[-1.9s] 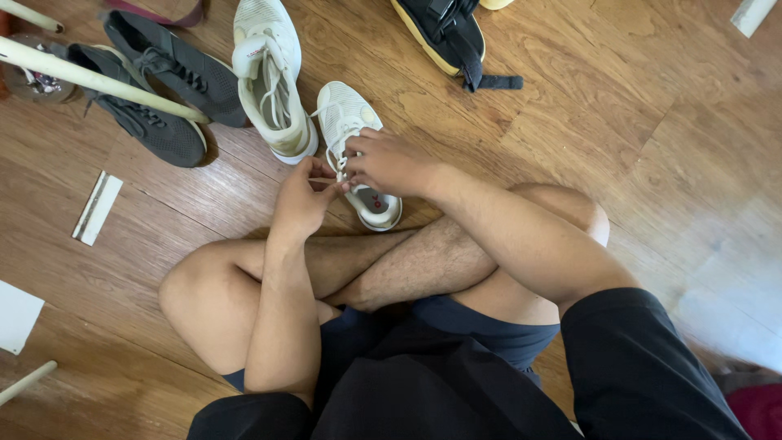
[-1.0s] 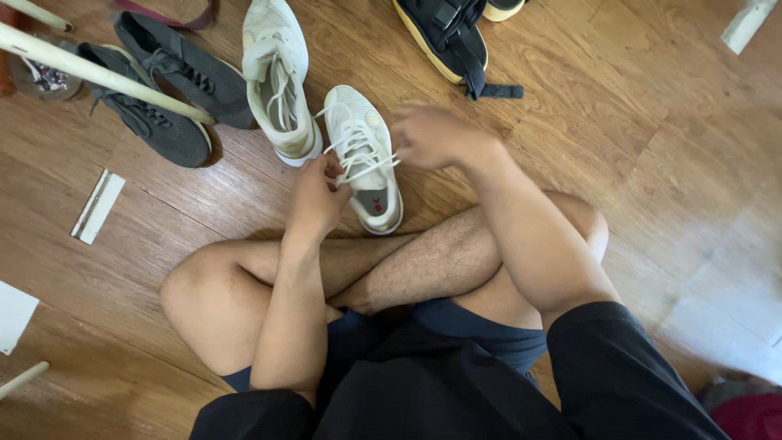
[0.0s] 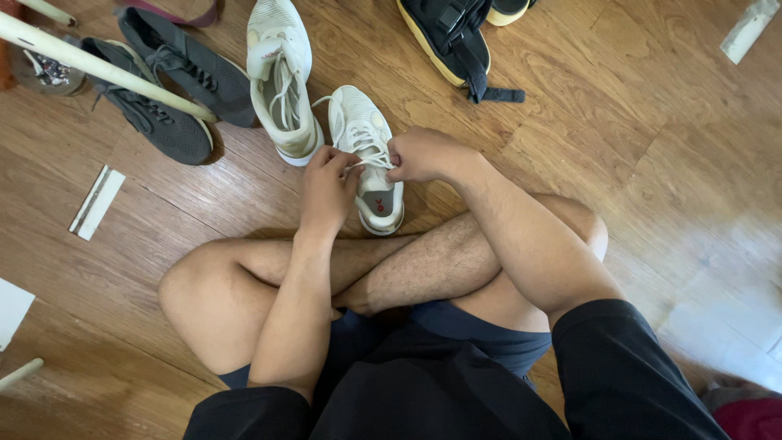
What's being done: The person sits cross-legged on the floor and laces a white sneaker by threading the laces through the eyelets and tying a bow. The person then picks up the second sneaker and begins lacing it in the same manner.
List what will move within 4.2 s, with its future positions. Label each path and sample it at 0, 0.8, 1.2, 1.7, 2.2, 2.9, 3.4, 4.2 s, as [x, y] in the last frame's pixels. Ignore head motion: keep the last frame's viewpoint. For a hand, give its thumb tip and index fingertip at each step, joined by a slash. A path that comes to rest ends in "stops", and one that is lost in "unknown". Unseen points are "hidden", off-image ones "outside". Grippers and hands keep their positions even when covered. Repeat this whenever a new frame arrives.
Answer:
white shoelace: [367, 152] [363, 149] [351, 158] [371, 149] [369, 141] [375, 147] [389, 144] [389, 140]
left hand: [360, 166]/[357, 162] [347, 191]/[340, 180] [356, 188]/[345, 174] [351, 186]/[345, 178] [355, 185]/[344, 172] [355, 184]/[348, 172] [362, 174]/[359, 163] [374, 168]/[370, 161]
right hand: [388, 182]/[401, 173] [384, 135]/[391, 131] [358, 176]/[355, 163] [410, 119]/[413, 105] [355, 178]/[360, 172] [405, 157]/[407, 164] [394, 157]/[423, 165] [411, 178]/[406, 169]

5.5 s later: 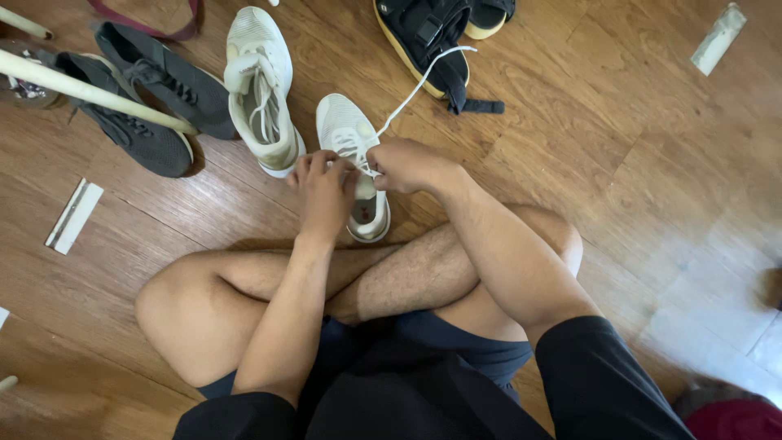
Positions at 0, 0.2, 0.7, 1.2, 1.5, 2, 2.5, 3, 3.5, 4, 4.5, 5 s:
white shoelace: [363, 149] [359, 151] [350, 159] [354, 156] [353, 157] [345, 155] [350, 160] [353, 149] stops
left hand: [355, 176]/[349, 172] [343, 177]/[342, 165] [308, 155]/[312, 159] [350, 181]/[351, 166] [343, 172]/[339, 173] [326, 172]/[320, 174] [315, 172]/[313, 186] [353, 174]/[348, 154] [353, 175]/[346, 172] [345, 179]/[338, 176] [360, 178]/[355, 171] [359, 178]/[354, 176]
right hand: [379, 181]/[383, 177] [373, 177]/[375, 171] [382, 184]/[377, 177] [375, 187]/[372, 176] [372, 183]/[379, 162] [373, 189]/[381, 204] [374, 185]/[381, 174] [370, 174]/[379, 163] [375, 179]/[373, 165] [368, 183]/[377, 168] [380, 169]/[380, 169] [372, 167]/[373, 174]

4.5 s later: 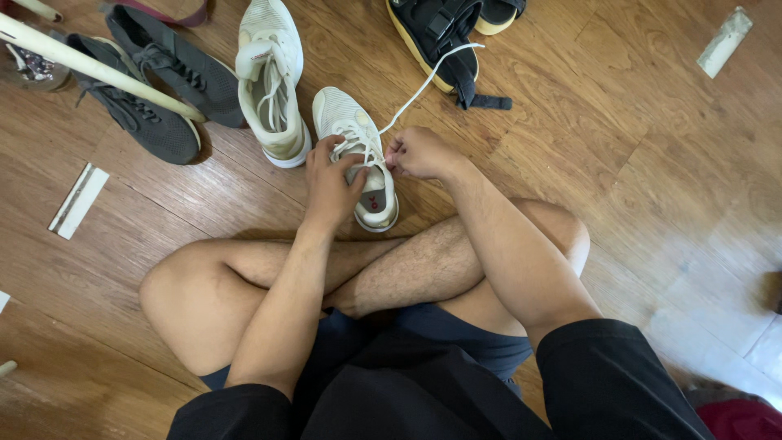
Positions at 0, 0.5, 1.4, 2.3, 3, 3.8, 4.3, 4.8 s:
left hand: [366, 169]/[361, 162] [364, 169]/[359, 167] [326, 139]/[316, 132] [352, 161]/[350, 158] [361, 168]/[359, 158] [357, 153]/[352, 153] [356, 154]/[350, 153] [395, 196]/[378, 203]
right hand: [385, 161]/[386, 161] [378, 158]/[379, 165] [384, 172]/[389, 162] [371, 142]/[390, 157] [386, 170]/[382, 152] [379, 182]/[376, 156] [369, 164]/[367, 156] [370, 154]/[372, 152]

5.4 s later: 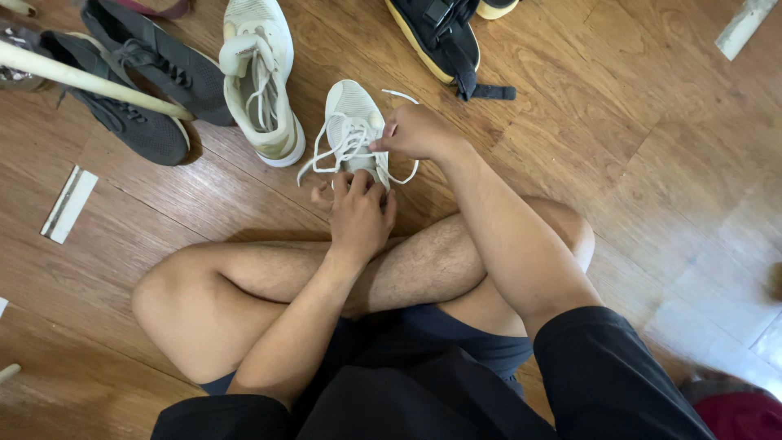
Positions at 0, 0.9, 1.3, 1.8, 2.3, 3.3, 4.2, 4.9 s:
white shoelace: [356, 143] [350, 141] [349, 141] [348, 135] [354, 124] [344, 151] [348, 142] [349, 180]
left hand: [394, 196]/[380, 204] [391, 190]/[379, 196] [389, 189]/[376, 197] [389, 190]/[377, 197] [385, 188]/[376, 194] [387, 188]/[378, 190] [406, 205]/[393, 208] [344, 177]/[328, 181]
right hand: [374, 148]/[386, 147] [376, 120]/[379, 119] [369, 154]/[377, 150] [363, 126]/[382, 130] [376, 87]/[389, 90] [366, 153]/[378, 151] [362, 134]/[367, 132] [345, 168]/[341, 158]

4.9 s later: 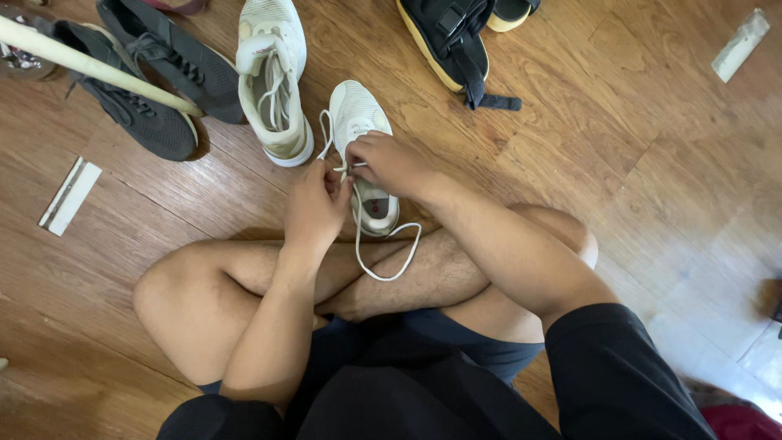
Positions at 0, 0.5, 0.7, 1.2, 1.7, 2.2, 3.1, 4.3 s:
white shoelace: [356, 183] [357, 179] [362, 168] [352, 174] [374, 151] [349, 179] [379, 153] [361, 162]
left hand: [351, 180]/[335, 184] [348, 181]/[342, 179] [348, 188]/[343, 187] [351, 176]/[340, 177] [346, 188]/[338, 190] [342, 180]/[333, 182] stops
right hand: [353, 171]/[348, 162] [365, 148]/[364, 147] [389, 125]/[393, 126] [348, 164]/[353, 164] [423, 84]/[425, 91] [358, 167]/[350, 165] [436, 73]/[431, 80] [343, 167]/[351, 166]

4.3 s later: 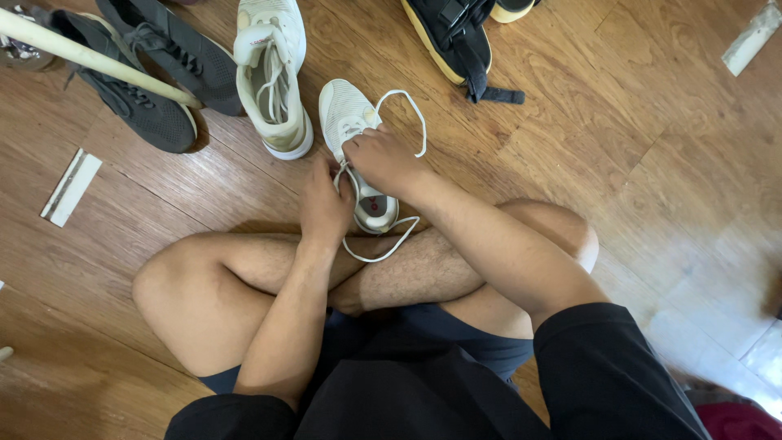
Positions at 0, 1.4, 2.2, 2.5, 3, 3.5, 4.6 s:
white sneaker: [359, 155] [359, 153] [360, 153] [362, 150] [362, 149] [369, 150] [378, 146]
white shoelace: [364, 153] [353, 166] [352, 164] [349, 161] [348, 164] [367, 169] [374, 158]
left hand: [343, 175]/[336, 167] [347, 180]/[340, 161] [343, 182]/[340, 170] [340, 171]/[338, 166] [336, 173]/[338, 166] [369, 185]/[356, 171] [378, 180]/[368, 161]
right hand: [346, 158]/[355, 157] [343, 165]/[346, 162] [345, 162]/[354, 158] [346, 156]/[355, 157] [343, 153]/[353, 149] [367, 177]/[371, 178] [376, 168]/[383, 172]

